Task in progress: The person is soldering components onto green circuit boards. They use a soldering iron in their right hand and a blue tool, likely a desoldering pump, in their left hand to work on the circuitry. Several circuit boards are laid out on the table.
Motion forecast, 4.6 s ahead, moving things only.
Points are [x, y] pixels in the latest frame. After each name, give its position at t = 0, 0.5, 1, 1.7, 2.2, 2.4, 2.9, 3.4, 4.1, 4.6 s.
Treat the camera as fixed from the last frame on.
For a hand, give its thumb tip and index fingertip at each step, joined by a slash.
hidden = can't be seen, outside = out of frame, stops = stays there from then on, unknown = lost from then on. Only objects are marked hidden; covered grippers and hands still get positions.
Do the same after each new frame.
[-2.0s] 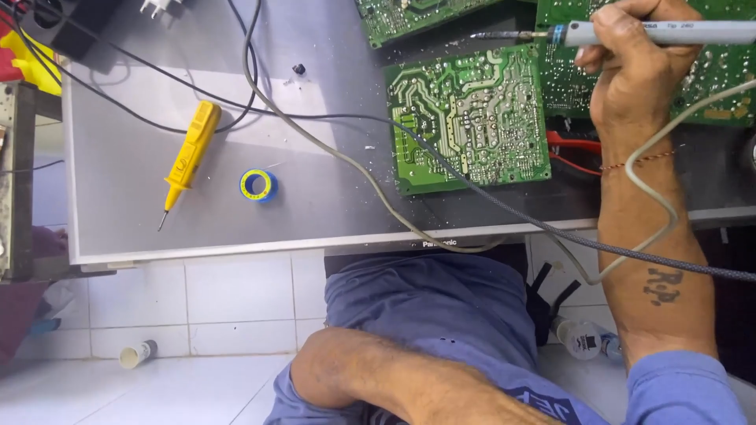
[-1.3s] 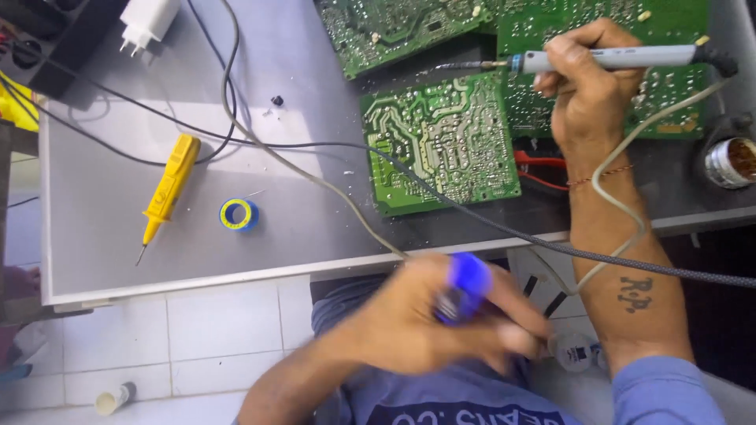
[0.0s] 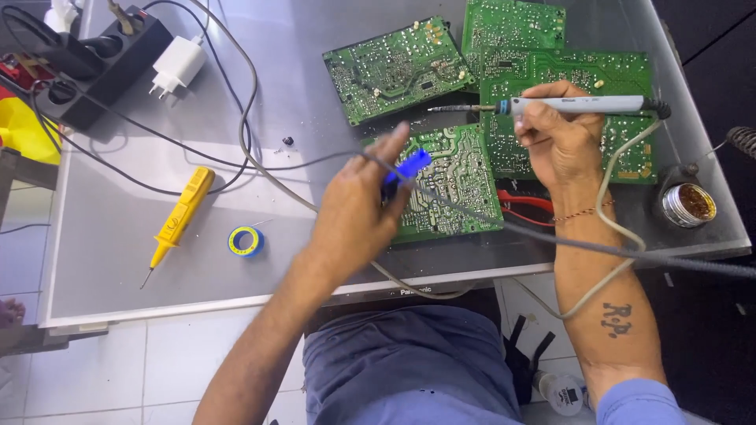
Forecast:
grey soldering iron: [549, 105] [576, 109] [560, 113] [548, 122] [549, 126] [550, 124] [555, 119] [549, 122] [526, 131] [507, 136]
blue and silver desoldering pump: [384, 183] [389, 90] [374, 106] [384, 116] [382, 114] [383, 113] [363, 108] [370, 109] [345, 109] [349, 111]
left hand: [411, 189]/[411, 131] [410, 63]/[423, 48] [396, 84]/[400, 108] [403, 93]/[407, 120] [399, 94]/[409, 118] [399, 95]/[397, 83] [377, 84]/[389, 108] [386, 88]/[385, 83] [361, 80]/[359, 88] [365, 82]/[362, 80]
right hand: [527, 101]/[527, 94] [568, 91]/[562, 100] [555, 99]/[555, 108] [537, 107]/[539, 115] [533, 114]/[535, 125] [532, 114]/[534, 125] [539, 108]/[537, 114] [533, 110]/[531, 119] [513, 121]/[511, 125] [488, 132]/[485, 134]

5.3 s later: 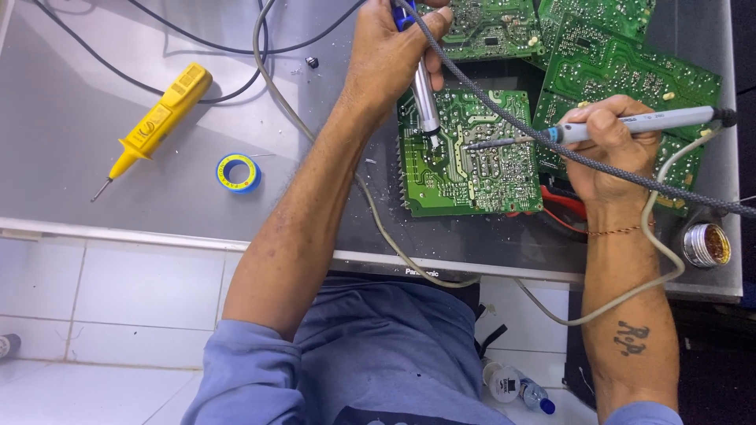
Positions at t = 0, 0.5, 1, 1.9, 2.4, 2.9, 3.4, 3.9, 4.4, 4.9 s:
grey soldering iron: [597, 129] [613, 131] [592, 133] [599, 134] [603, 132] [615, 131] [615, 133] [607, 133] [610, 133] [614, 133]
left hand: [446, 11]/[444, 12] [447, 8]/[439, 13] [463, 18]/[465, 9] [453, 11]/[459, 4] [455, 14]/[458, 7] [459, 19]/[459, 10] stops
right hand: [592, 114]/[585, 118] [608, 115]/[604, 121] [577, 117]/[571, 121] [583, 119]/[577, 121] [589, 118]/[581, 120] [605, 117]/[596, 119] [598, 119]/[592, 122] stops

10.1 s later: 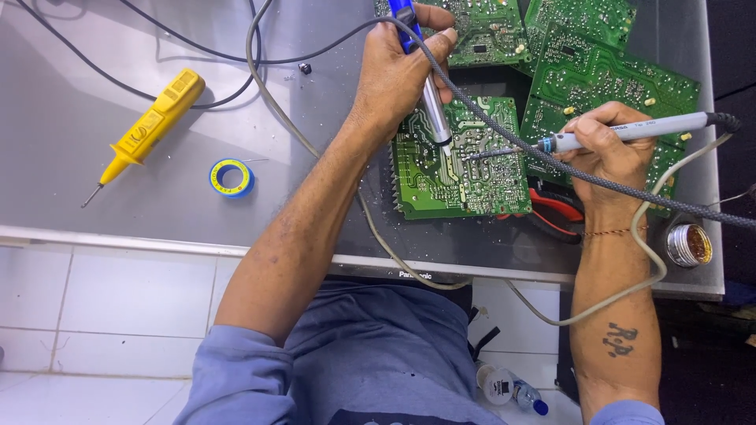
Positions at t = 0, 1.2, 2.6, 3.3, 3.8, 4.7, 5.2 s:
left hand: [452, 34]/[452, 26] [452, 36]/[451, 29] [451, 34]/[449, 29] [450, 36]/[449, 29] [451, 35]/[449, 29] [455, 34]/[452, 27] [465, 26]/[454, 75]

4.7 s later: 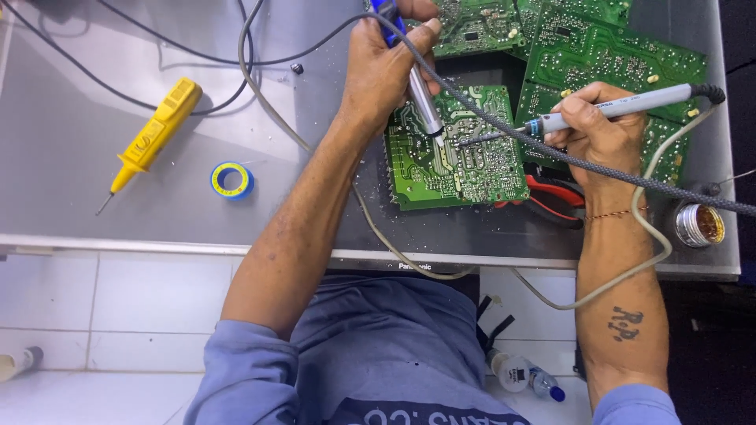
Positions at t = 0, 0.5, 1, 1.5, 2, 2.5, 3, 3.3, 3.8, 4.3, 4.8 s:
blue and silver desoldering pump: [400, 53] [408, 54] [410, 53] [414, 56] [416, 59] [419, 49] [416, 51] [413, 52] [421, 58] stops
left hand: [436, 27]/[434, 19] [442, 19]/[436, 68] [446, 20]/[442, 62] [448, 26]/[447, 47] [454, 32]/[454, 27] [459, 30]/[458, 22] [442, 15]/[445, 16] [441, 14]/[439, 16] [456, 28]/[454, 21] stops

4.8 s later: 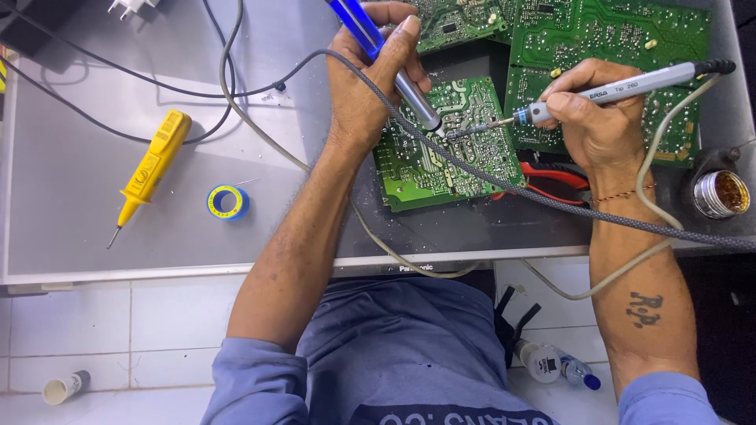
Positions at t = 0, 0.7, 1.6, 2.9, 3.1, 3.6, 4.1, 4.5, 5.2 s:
blue and silver desoldering pump: [385, 61] [386, 63] [385, 63] [352, 95] [340, 103] [291, 75] [322, 66] [330, 45] [378, 65]
left hand: [415, 24]/[414, 19] [416, 24]/[414, 20] [415, 23]/[414, 18] [373, 57]/[374, 39] [333, 59]/[342, 30] outside/[336, 68] [300, 5]/outside [326, 11]/outside [389, 41]/[358, 6]

